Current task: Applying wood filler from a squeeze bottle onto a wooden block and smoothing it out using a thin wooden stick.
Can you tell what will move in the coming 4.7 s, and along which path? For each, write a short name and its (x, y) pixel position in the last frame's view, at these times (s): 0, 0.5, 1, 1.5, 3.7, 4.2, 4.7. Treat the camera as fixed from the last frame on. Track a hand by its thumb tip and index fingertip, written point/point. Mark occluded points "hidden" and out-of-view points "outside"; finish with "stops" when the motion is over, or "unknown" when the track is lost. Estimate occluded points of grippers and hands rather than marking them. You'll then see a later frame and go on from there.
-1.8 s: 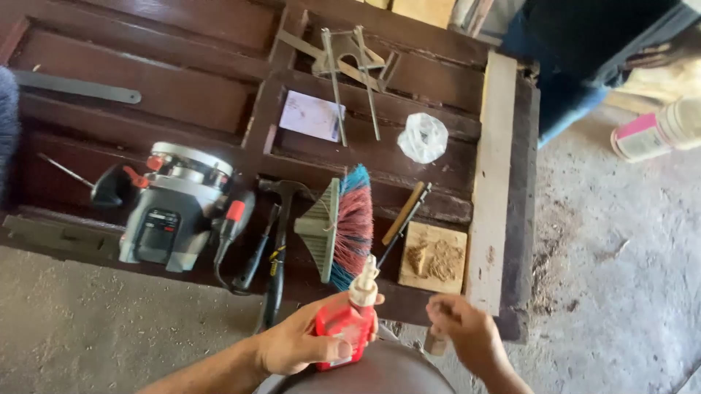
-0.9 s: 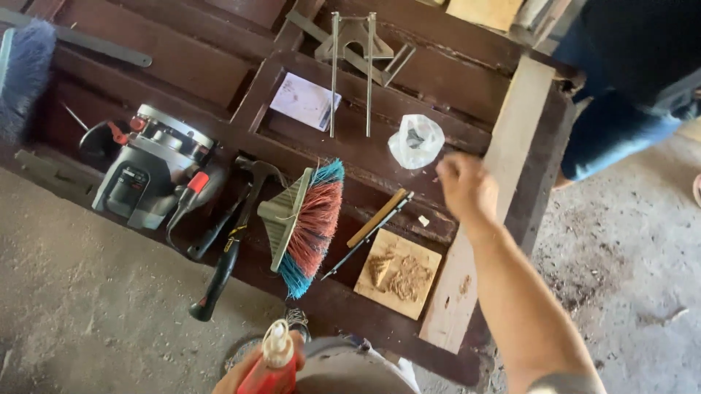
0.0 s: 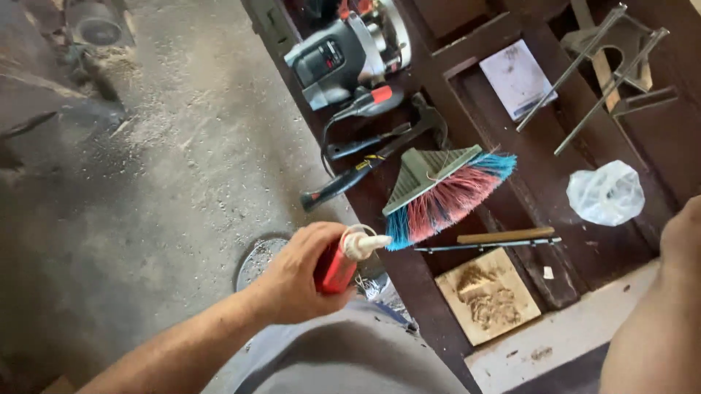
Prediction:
red squeeze bottle with white nozzle: (342, 263) (355, 289) (340, 309) (324, 310) (66, 225) (88, 252) (136, 252)
thin screwdriver with brown wooden handle: hidden (492, 387) outside outside hidden hidden hidden
left hand: (351, 290)/(354, 233) (362, 285)/(379, 263) (354, 303)/(367, 295) (335, 299)/(349, 293) (82, 234)/(53, 200) (100, 270)/(100, 241) (151, 259)/(133, 225)

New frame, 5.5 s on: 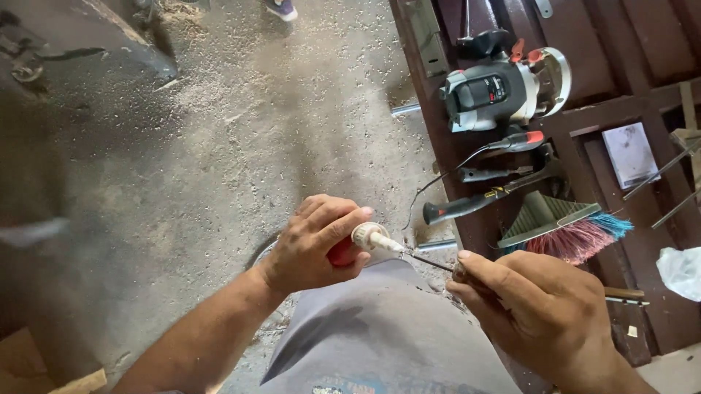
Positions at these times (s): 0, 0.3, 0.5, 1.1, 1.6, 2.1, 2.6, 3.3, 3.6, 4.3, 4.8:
red squeeze bottle with white nozzle: (350, 246) (346, 245) (343, 242) (344, 235) (356, 235) (373, 237) (382, 237) (385, 236) (388, 233) stops
thin screwdriver with brown wooden handle: (458, 271) (448, 269) (445, 266) (443, 262) (451, 261) (457, 238) (461, 239) (466, 240) (465, 239) (474, 238) (468, 236)
left hand: (366, 246)/(369, 214) (359, 243)/(365, 212) (359, 239)/(362, 210) (358, 235)/(361, 213) (366, 232)/(379, 214) (383, 246)/(384, 205) (390, 244)/(388, 201) (394, 239)/(395, 202) (399, 238)/(399, 200) (406, 237)/(405, 200) (401, 231)/(404, 205)
right hand: (452, 280)/(463, 258) (444, 275)/(453, 256) (439, 270)/(449, 252) (437, 270)/(439, 257) (451, 273)/(442, 259) (449, 245)/(451, 219) (498, 230)/(501, 210) (472, 251)/(467, 230) (472, 251)/(466, 228) (480, 250)/(472, 227) (474, 245)/(466, 226)

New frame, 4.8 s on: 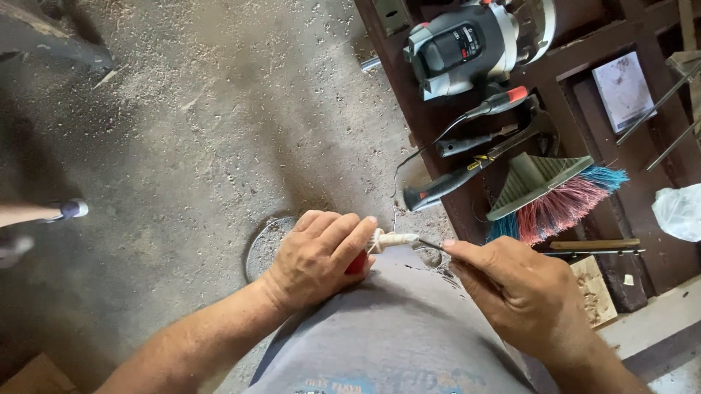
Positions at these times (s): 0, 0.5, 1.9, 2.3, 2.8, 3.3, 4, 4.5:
red squeeze bottle with white nozzle: (360, 257) (352, 241) (552, 323) outside outside outside outside outside
thin screwdriver with brown wooden handle: (448, 252) hidden (543, 218) stops
left hand: (373, 253)/(372, 224) (362, 241)/(364, 207) (582, 339)/(558, 299) outside outside outside outside outside
right hand: (455, 266)/(444, 245) (573, 211)/(586, 201) (605, 347)/(660, 355) outside outside (693, 378)/outside (700, 386)/outside outside

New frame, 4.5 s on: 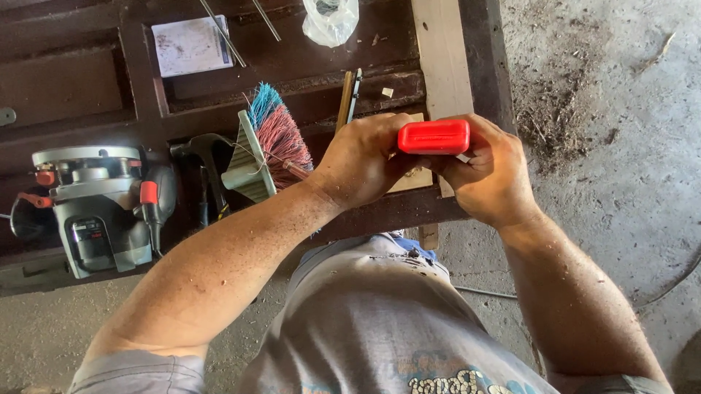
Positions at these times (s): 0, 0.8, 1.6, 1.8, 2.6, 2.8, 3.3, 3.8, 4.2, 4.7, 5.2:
red squeeze bottle with white nozzle: (433, 138) (434, 138) (448, 141) (445, 137) (447, 127) (449, 125) (446, 115) (443, 136) (438, 141) (432, 146) (422, 145)
left hand: (434, 151)/(431, 144) (435, 149)/(428, 146) (445, 151)/(439, 153) (451, 148)/(441, 149) (442, 139)/(435, 139) (452, 135)/(443, 135) (445, 125)/(437, 124) (440, 145)/(437, 144) (438, 145)/(430, 147) (432, 151)/(428, 153) (426, 155)/(421, 154)
right hand: (418, 162)/(434, 132) (421, 158)/(437, 133) (429, 159)/(444, 137) (428, 155)/(443, 132) (424, 146)/(442, 125) (423, 141)/(444, 121) (425, 126)/(443, 108) (423, 148)/(439, 131) (425, 154)/(441, 137) (423, 156)/(436, 140) (414, 158)/(428, 138)

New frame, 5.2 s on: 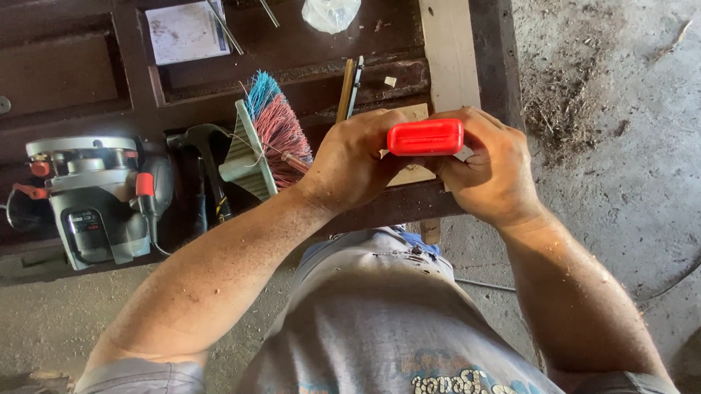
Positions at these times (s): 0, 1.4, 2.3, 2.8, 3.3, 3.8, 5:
red squeeze bottle with white nozzle: (425, 138) (383, 134) (379, 142) (364, 188) (353, 222) (351, 217) (324, 248)
left hand: (429, 149)/(424, 148) (377, 137)/(379, 137) (370, 147)/(373, 140) (339, 180)/(351, 167) (348, 195)/(360, 193) (347, 205)/(351, 193) (321, 252)/(336, 219)
right hand: (417, 152)/(431, 130) (385, 136)/(384, 122) (375, 152)/(380, 124) (368, 190)/(363, 168) (353, 239)/(346, 220) (371, 222)/(363, 206) (379, 233)/(374, 225)

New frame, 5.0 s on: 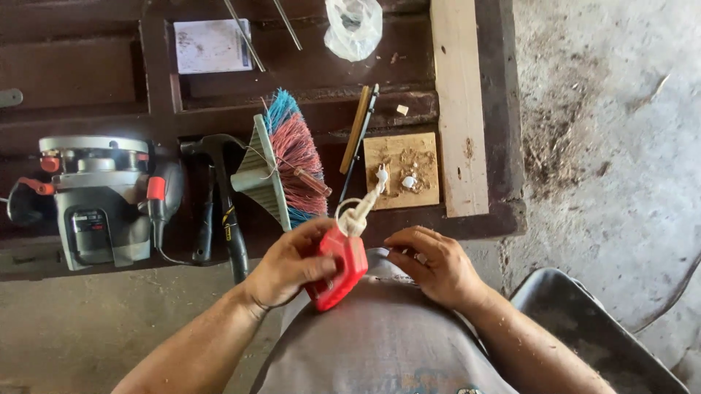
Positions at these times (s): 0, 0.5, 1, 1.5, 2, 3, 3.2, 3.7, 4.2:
red squeeze bottle with white nozzle: (338, 263) (266, 308) (266, 311) (270, 303) (303, 261) (328, 255) (325, 255) (328, 266) (306, 255)
small white bottle cap: (402, 109) (402, 109) hidden hidden hidden (387, 234) (378, 243) (391, 262) (363, 231)
left hand: (337, 266)/(351, 236) (253, 354)/(305, 284) (295, 327)/(276, 280) (307, 319)/(277, 268) (330, 286)/(313, 233) (350, 284)/(327, 226) (348, 285)/(322, 233) (330, 285)/(329, 234) (311, 274)/(316, 223)
right hand: (391, 252)/(387, 244) (396, 178)/(396, 169) (381, 131)/(386, 113) (396, 104)/(394, 101) (410, 202)/(408, 201) (392, 230)/(389, 231) (379, 246)/(381, 244) (375, 278)/(380, 259) (352, 262)/(353, 224)

